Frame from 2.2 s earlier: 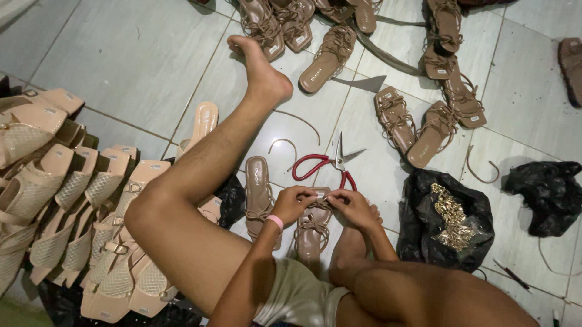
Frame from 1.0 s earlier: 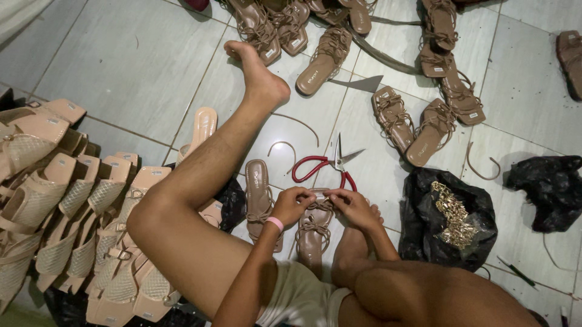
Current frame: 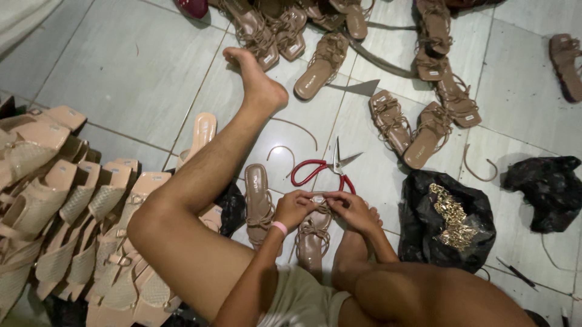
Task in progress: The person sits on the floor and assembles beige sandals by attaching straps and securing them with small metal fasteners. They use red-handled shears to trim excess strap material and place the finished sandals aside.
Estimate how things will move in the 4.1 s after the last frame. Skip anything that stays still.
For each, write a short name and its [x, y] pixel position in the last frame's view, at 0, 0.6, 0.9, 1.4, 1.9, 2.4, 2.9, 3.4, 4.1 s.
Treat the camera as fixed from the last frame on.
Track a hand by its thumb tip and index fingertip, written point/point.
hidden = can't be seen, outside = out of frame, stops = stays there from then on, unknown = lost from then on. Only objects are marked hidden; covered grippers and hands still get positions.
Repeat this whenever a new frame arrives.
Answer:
tan lace-up sandal: [313, 236] [312, 230] [312, 230] [326, 222] [471, 143] [504, 162] stops
tan lace-up sandal: [259, 203] [259, 203] [263, 211] [270, 208] [293, 205] [303, 214] [301, 214] [305, 214] [307, 220]
left hand: [317, 205]/[312, 197] [251, 199]/[248, 193] [272, 222]/[268, 208] [265, 201]/[264, 194] [281, 216]/[276, 204] [282, 222]/[283, 212] [292, 223]/[284, 208] [300, 211]/[297, 205] [310, 223]/[300, 223]
right hand: [322, 196]/[316, 190] [326, 198]/[324, 176] [322, 199]/[320, 186] [347, 194]/[343, 185] [485, 175]/[486, 170] [518, 182]/[511, 177] [367, 177]/[371, 171] [434, 198]/[450, 192] [433, 190]/[437, 185]

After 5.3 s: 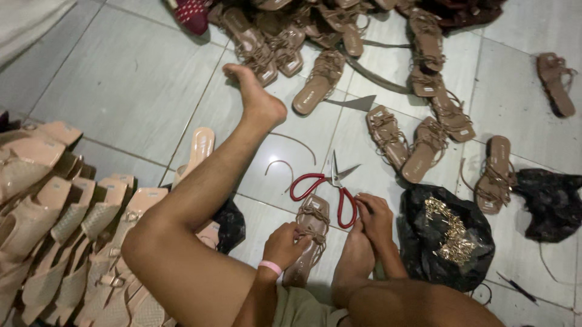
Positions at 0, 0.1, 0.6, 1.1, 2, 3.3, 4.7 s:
red-handled shears: [332, 183] [332, 183] [332, 183] [332, 183] [330, 181] [326, 172] [336, 198]
grey triangular material scrap: [360, 104] [360, 104] [360, 104] [360, 104] [360, 104] [253, 194] [322, 162]
left hand: [310, 238]/[300, 232] [309, 237]/[299, 231] [305, 234]/[295, 230] [302, 235]/[298, 229] [298, 240]/[291, 226] [254, 208]/[249, 201] [320, 179]/[321, 171]
right hand: [357, 201]/[356, 195] [357, 200]/[357, 193] [354, 196]/[356, 189] [350, 197]/[355, 190] [326, 203]/[335, 184] [297, 189]/[326, 173] [334, 212]/[323, 207]

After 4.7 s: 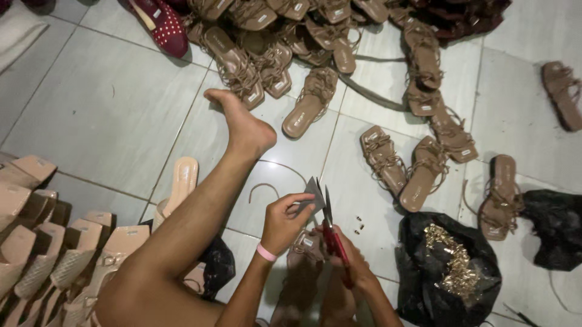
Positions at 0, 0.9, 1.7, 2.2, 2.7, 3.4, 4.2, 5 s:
red-handled shears: [330, 227] [314, 236] [315, 239] [316, 239] [317, 242] [360, 230] [328, 243] [323, 256]
grey triangular material scrap: [312, 195] [298, 203] [296, 203] [299, 207] [299, 211] [261, 202] [254, 207] [254, 207]
thin grey material strip: hidden hidden hidden hidden hidden hidden [304, 217] [294, 225]
left hand: [312, 207]/[313, 197] [298, 216]/[298, 204] [297, 217]/[297, 205] [299, 220]/[301, 209] [300, 224]/[302, 214] [278, 207]/[271, 197] [295, 225]/[295, 219] [288, 230]/[289, 225]
right hand: [329, 239]/[318, 231] [307, 266]/[316, 246] [312, 259]/[322, 252] [317, 253]/[323, 252] [314, 253]/[327, 255] [369, 232]/[347, 249] [333, 255]/[323, 263] [327, 277]/[324, 266]

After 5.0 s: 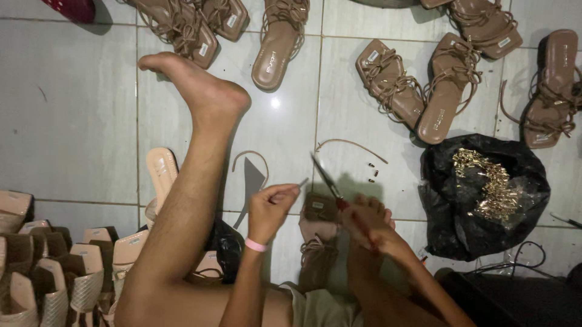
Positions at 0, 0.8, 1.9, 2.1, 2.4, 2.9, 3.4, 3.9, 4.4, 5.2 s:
red-handled shears: [341, 203] [328, 208] hidden hidden hidden hidden hidden hidden hidden hidden
right hand: [350, 221]/[345, 210] [338, 225]/[349, 203] unknown

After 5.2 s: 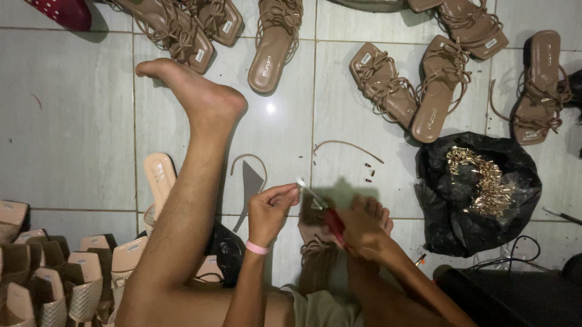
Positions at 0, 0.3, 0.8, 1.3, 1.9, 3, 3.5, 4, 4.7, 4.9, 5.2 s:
thin grey material strip: [297, 186] [297, 184] [307, 164] [315, 171] [315, 172] [313, 173] [312, 174] [313, 173] [308, 172] [307, 173] [301, 172]
left hand: [297, 193]/[297, 185] [291, 188]/[288, 174] [305, 164]/[299, 155] [312, 177]/[304, 164] [314, 178]/[307, 167] [311, 178]/[304, 169] [308, 178]/[303, 170] [311, 178]/[305, 170] [304, 177]/[280, 160] [303, 177]/[279, 160] [297, 175]/[285, 160]

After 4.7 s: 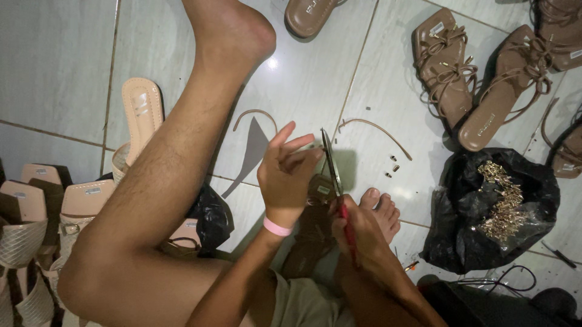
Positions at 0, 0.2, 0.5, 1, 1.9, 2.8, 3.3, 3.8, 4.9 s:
tan lace-up sandal: [310, 229] [310, 229] [310, 229] [310, 229] [310, 229] [310, 221] [308, 203] [308, 203] [306, 208]
red-handled shears: [339, 198] [339, 198] [347, 194] [339, 196] [392, 176] [430, 140] stops
left hand: [316, 153]/[293, 126] [316, 153]/[292, 125] [309, 147]/[300, 127] [313, 153]/[287, 119] [307, 140]/[303, 127] [310, 206]/[307, 182] [308, 152]/[305, 143] [308, 127]/[307, 125] [308, 156]/[306, 153]
right hand: [343, 211]/[348, 206] [346, 202]/[337, 212] [341, 213]/[349, 201] [336, 217]/[347, 202] [394, 181]/[386, 213] [423, 155]/[452, 142] [349, 158]/[352, 152] [345, 162]/[346, 156] [316, 169]/[316, 160]

